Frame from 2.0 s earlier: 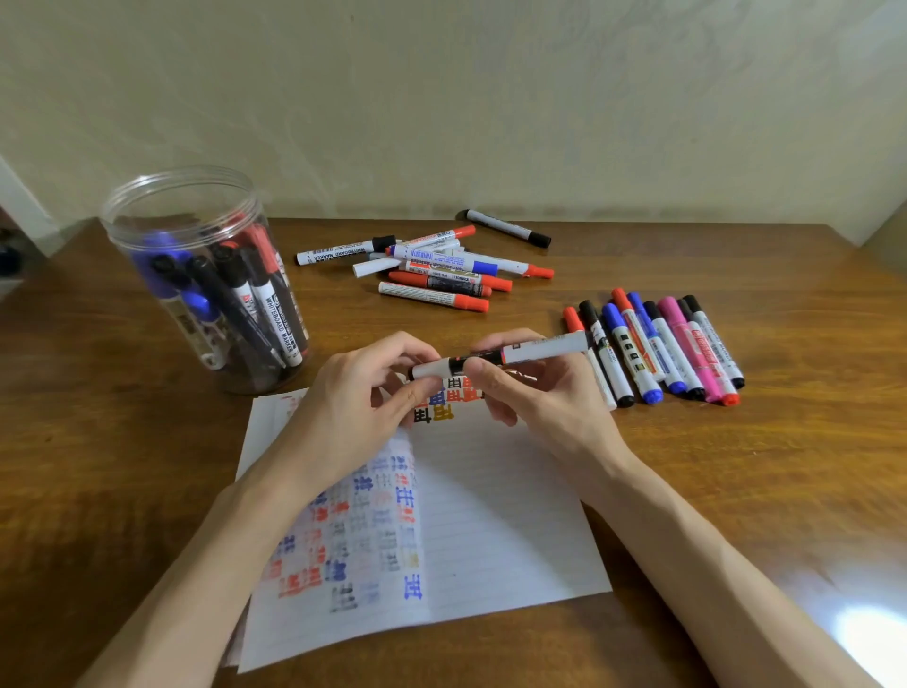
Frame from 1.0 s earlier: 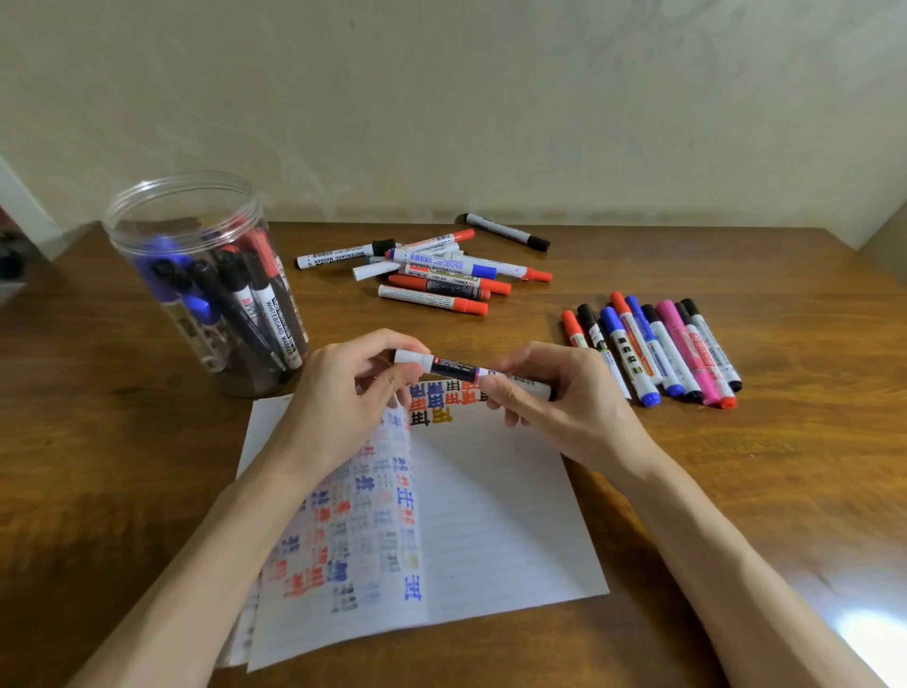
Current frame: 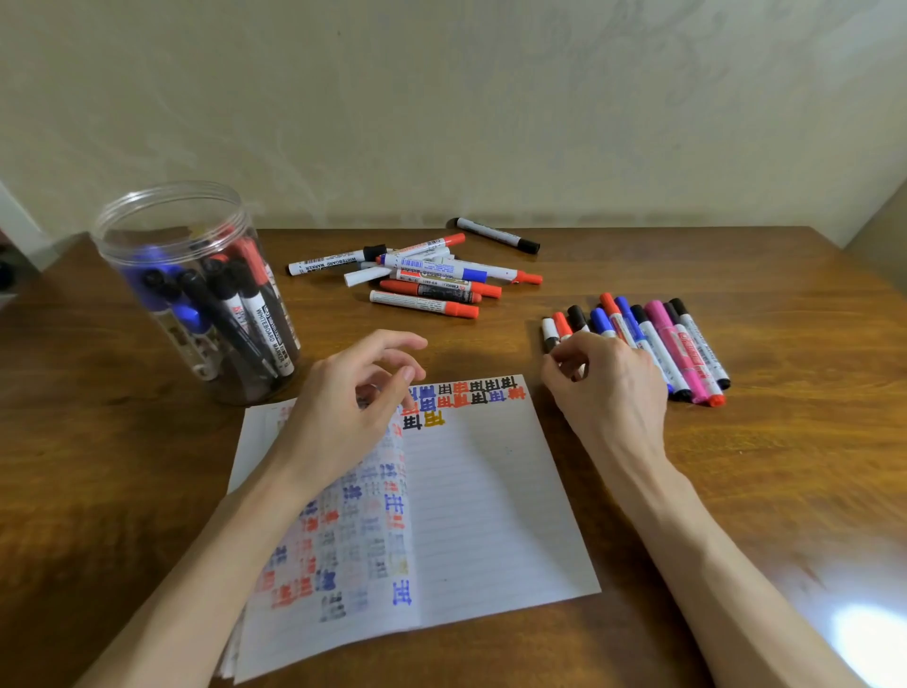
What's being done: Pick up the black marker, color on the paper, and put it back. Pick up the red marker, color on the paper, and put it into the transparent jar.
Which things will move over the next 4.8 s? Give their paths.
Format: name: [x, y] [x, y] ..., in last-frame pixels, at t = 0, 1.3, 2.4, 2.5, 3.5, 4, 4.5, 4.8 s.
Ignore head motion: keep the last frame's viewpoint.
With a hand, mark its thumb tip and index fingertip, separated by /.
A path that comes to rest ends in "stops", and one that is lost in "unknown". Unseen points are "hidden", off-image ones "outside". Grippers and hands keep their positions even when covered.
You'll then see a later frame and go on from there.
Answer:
black marker with white cap: [558, 360] [592, 362] [598, 367] stops
white marker with red cap and red label: [424, 304] [424, 304] [420, 315] [419, 317] [488, 360] [532, 356] [505, 365] [504, 368]
left hand: [412, 370]/[422, 337] [413, 370]/[426, 343] [406, 370]/[418, 345] [406, 369]/[418, 345] [435, 384]/[445, 386] [400, 364]/[409, 369] [402, 371]/[406, 353] [406, 373]/[407, 354]
right hand: [549, 354]/[558, 347] [568, 353]/[571, 342] [432, 330]/[449, 307] [430, 329]/[445, 319] [463, 360]/[459, 380] [503, 364]/[497, 370] [476, 375]/[474, 387] [473, 379]/[475, 390]

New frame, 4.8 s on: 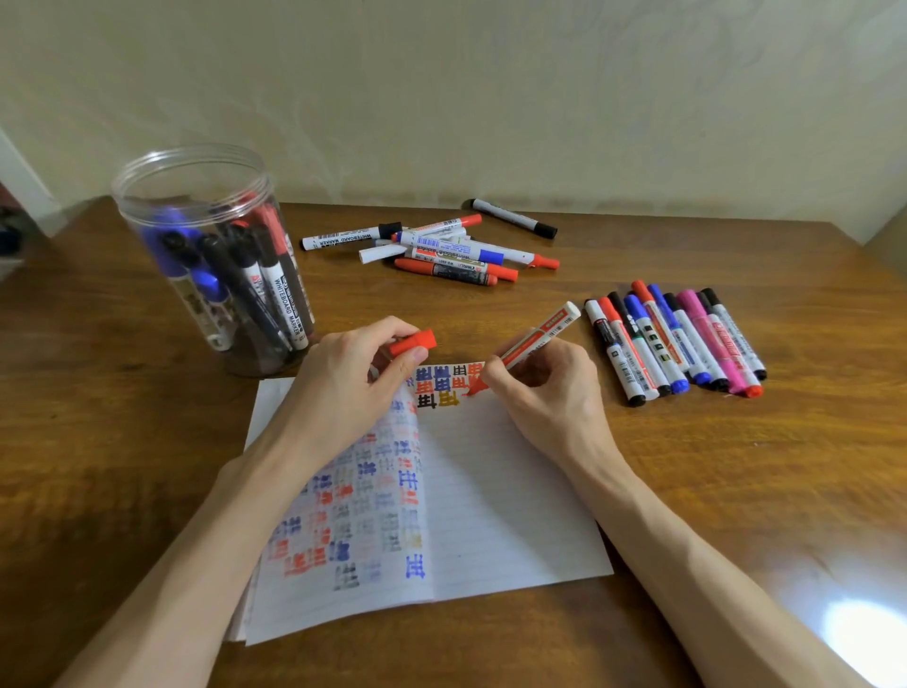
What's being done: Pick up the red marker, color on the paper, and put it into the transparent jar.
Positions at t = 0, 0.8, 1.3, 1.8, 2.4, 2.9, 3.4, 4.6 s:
white marker with red cap and red label: [526, 348] [529, 348] [531, 347] [524, 349] [528, 348] [532, 347] [551, 337] [488, 346]
right hand: [490, 359]/[491, 371] [493, 360]/[491, 374] [499, 359]/[501, 376] [489, 358]/[488, 369] [495, 357]/[492, 368] [498, 355]/[497, 369] [513, 346]/[507, 351] [515, 344]/[511, 348]

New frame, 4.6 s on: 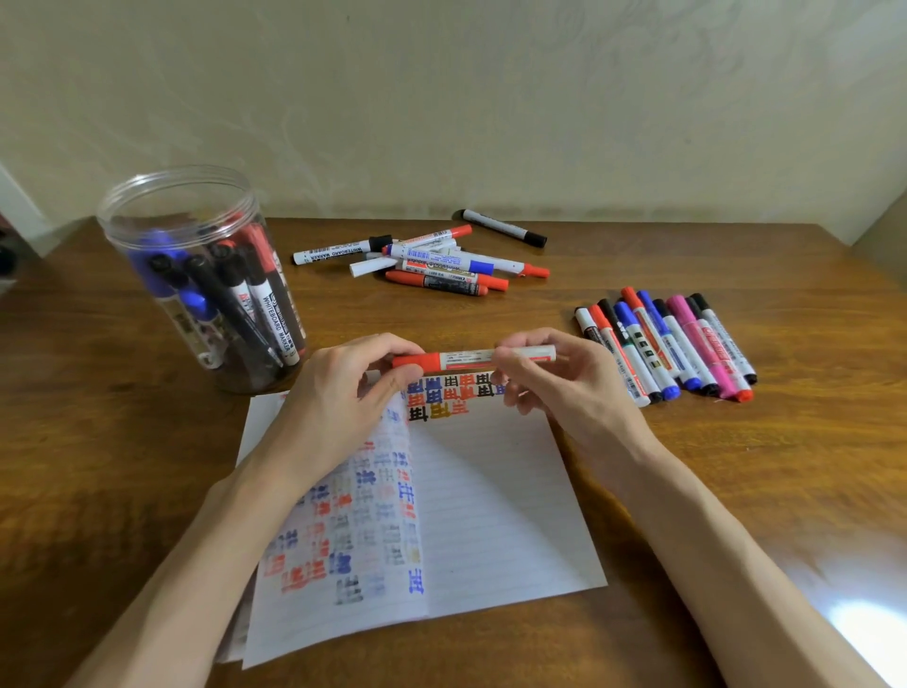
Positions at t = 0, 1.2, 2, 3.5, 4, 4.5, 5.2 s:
white marker with red cap and red label: [475, 360] [375, 257] [72, 102] hidden hidden hidden hidden
left hand: [418, 372]/[425, 346] [345, 233]/[351, 215] [3, 51]/outside [280, 219]/[292, 198] [434, 270]/[438, 250] [461, 249]/[441, 215] [474, 249]/[441, 234]
right hand: [504, 356]/[500, 360] [459, 390]/[466, 333] [417, 428]/[418, 362] [424, 412]/[425, 372] [394, 482]/[383, 441] [456, 392]/[455, 354] [524, 320]/[524, 294]

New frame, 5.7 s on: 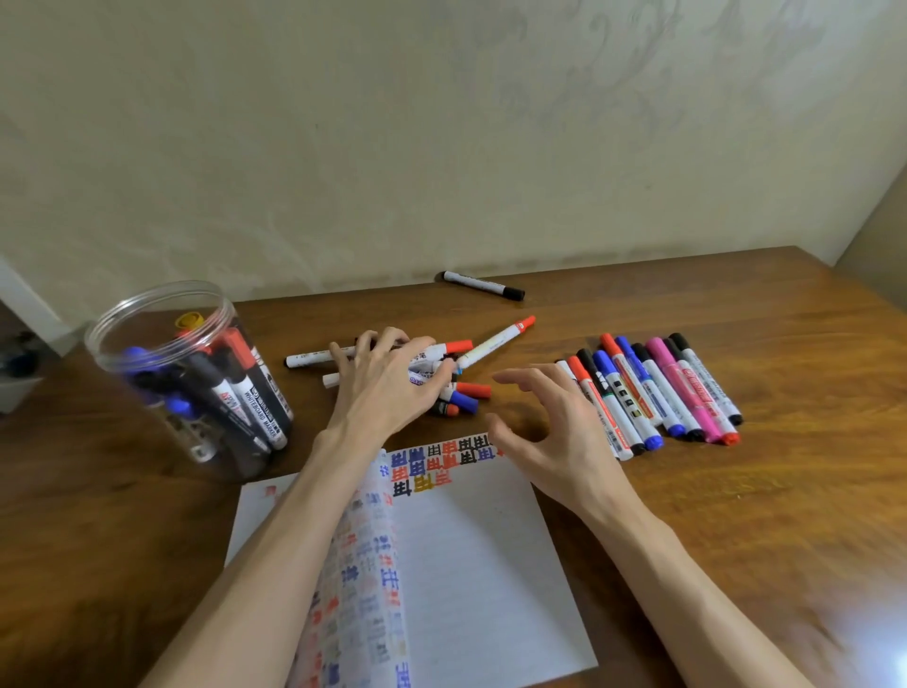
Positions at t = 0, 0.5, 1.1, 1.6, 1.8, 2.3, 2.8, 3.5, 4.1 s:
white retractable marker with red button: [492, 346] [492, 346] [511, 348] [493, 374] [464, 425] [450, 419] [462, 423] [448, 425] [477, 434]
bunch of assorted markers: [404, 376] [407, 394] [394, 396] stops
left hand: [451, 360]/[430, 337] [441, 365]/[429, 344] [507, 365]/[484, 354] [482, 379]/[469, 372] [461, 425]/[449, 410] [440, 449]/[444, 420] [452, 470]/[444, 432] [452, 452]/[449, 445] [429, 517]/[405, 442]
right hand: [488, 416]/[493, 377] [502, 409]/[502, 376] [520, 397]/[522, 368] [538, 355]/[564, 324] [514, 374]/[535, 338] [475, 396]/[527, 339] [490, 397]/[540, 339] [477, 400]/[525, 341] [470, 423]/[479, 435]

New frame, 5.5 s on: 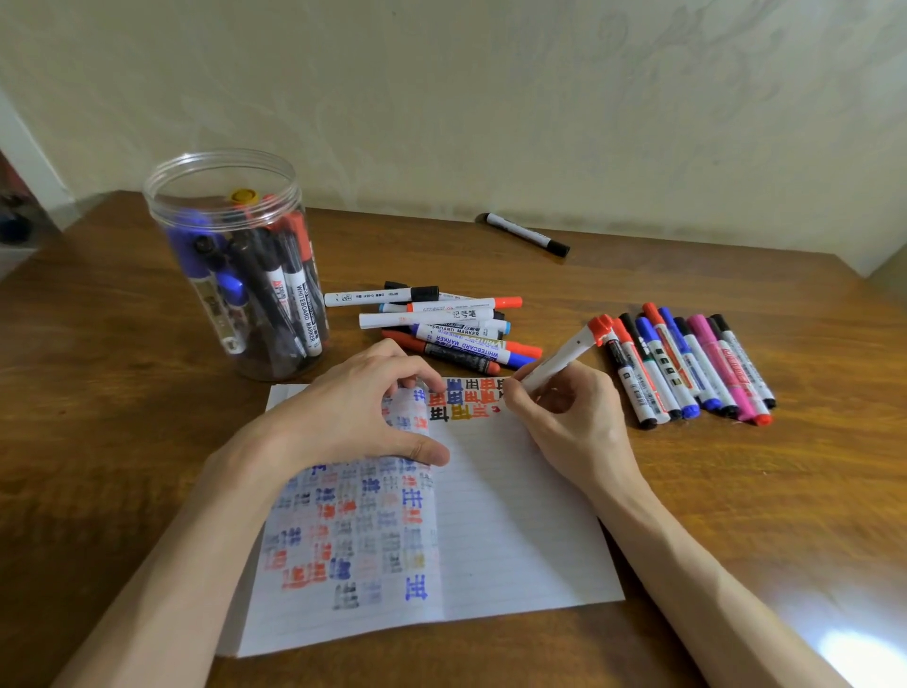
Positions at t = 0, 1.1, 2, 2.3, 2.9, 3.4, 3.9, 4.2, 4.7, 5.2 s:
white retractable marker with red button: [558, 359] [559, 361] [562, 359] [564, 359] [586, 348] [565, 345] [552, 353] [541, 344] [449, 280] outside
left hand: [451, 459]/[451, 387] [452, 457]/[452, 387] [452, 455]/[455, 381] [451, 455]/[454, 382] [453, 454]/[453, 379] [455, 418]/[451, 376] [451, 382]/[461, 366] [467, 372]/[479, 359] [468, 273]/[473, 269] outside
right hand: [506, 381]/[512, 390] [505, 375]/[510, 384] [515, 378]/[518, 388] [518, 376]/[520, 386] [551, 340]/[538, 364] [538, 348]/[608, 288] [525, 363]/[586, 297] [505, 375]/[585, 277] [476, 398]/[489, 325] [401, 491]/[399, 459]

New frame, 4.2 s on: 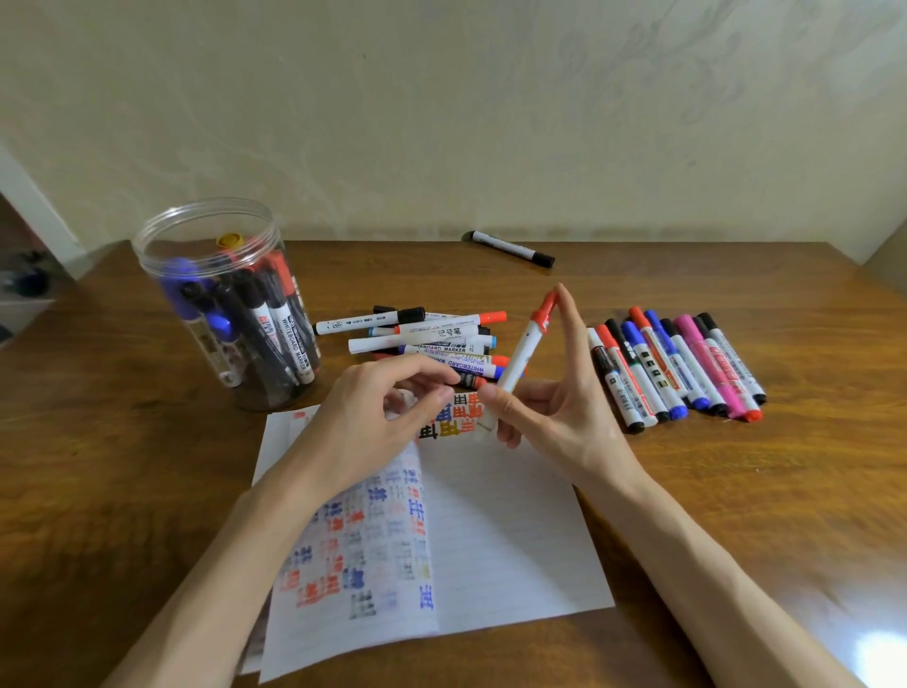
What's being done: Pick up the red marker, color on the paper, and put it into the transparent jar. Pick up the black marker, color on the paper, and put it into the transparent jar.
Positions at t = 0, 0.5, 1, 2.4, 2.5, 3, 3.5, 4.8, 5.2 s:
white retractable marker with red button: [520, 357] [421, 305] [46, 65] [205, 246] [209, 240] [191, 276] [199, 278] stops
white marker with black cap and black end: [512, 248] [512, 248] [512, 248] [512, 248] [512, 248] [512, 248] [512, 248] [523, 253] [457, 302]
left hand: [448, 390]/[460, 377] [435, 297]/[441, 293] [59, 67]/[52, 31] [170, 205]/[185, 154] [183, 209]/[202, 160] [212, 241]/[204, 241] [402, 249]/[417, 227] [525, 256]/[520, 244] [468, 308]/[456, 302]
right hand: [484, 391]/[555, 290] [455, 415]/[463, 344] [388, 510]/[387, 479] [387, 509]/[388, 479] [387, 509]/[388, 479] [387, 509]/[386, 479] [394, 496]/[395, 468] [538, 356]/[547, 326] [516, 357]/[503, 364]

